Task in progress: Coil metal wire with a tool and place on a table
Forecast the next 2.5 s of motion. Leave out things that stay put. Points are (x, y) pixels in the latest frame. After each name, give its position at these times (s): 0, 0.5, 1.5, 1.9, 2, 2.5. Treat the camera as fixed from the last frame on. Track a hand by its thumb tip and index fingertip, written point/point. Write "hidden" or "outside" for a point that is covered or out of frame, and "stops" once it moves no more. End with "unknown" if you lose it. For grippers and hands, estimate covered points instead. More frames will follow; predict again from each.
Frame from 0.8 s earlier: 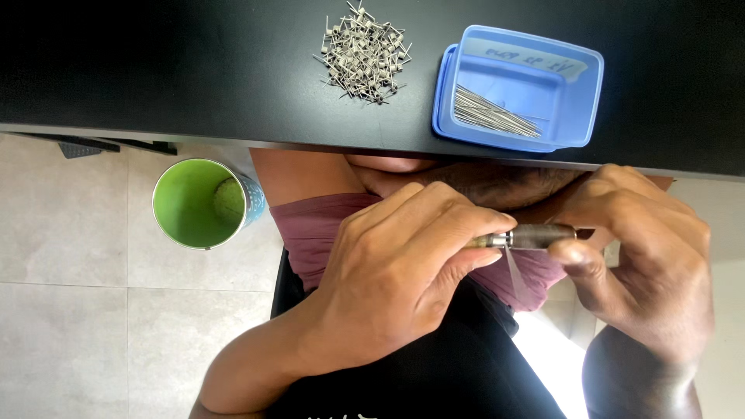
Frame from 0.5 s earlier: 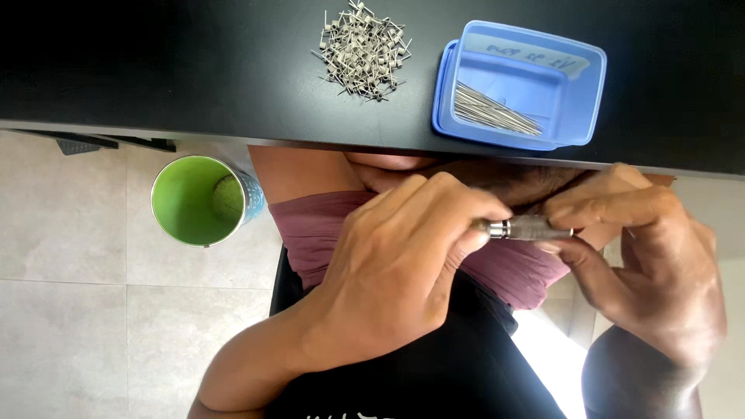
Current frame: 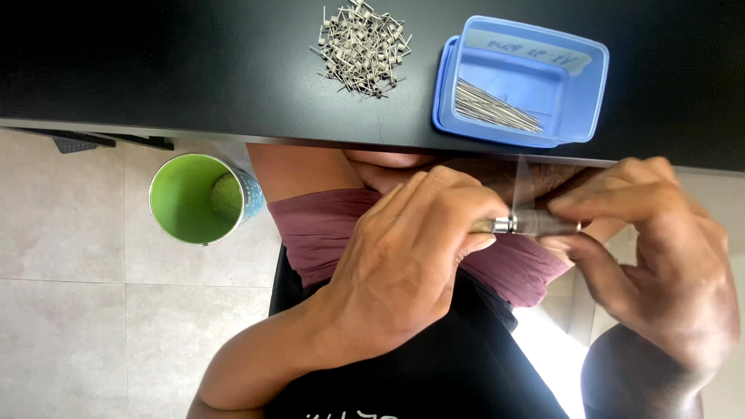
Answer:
yellow-handled mandrel tool: (485, 226) (486, 220) (488, 218) (455, 203) (419, 181) outside
dark cylindrical winding tool: (546, 222) (548, 219) (551, 219) (557, 223) (606, 193) hidden
short metal wire: (513, 220) (515, 218) (519, 219) (495, 206) (455, 183) outside
left hand: (478, 219)/(493, 212) (475, 211)/(495, 200) (490, 217)/(501, 203) (475, 182)/(437, 182) (440, 150)/(408, 161) outside
right hand: (543, 240)/(570, 213) (563, 239)/(564, 209) (535, 240)/(544, 216) (544, 242)/(555, 210) (593, 210)/(609, 195) (736, 52)/(715, 39)

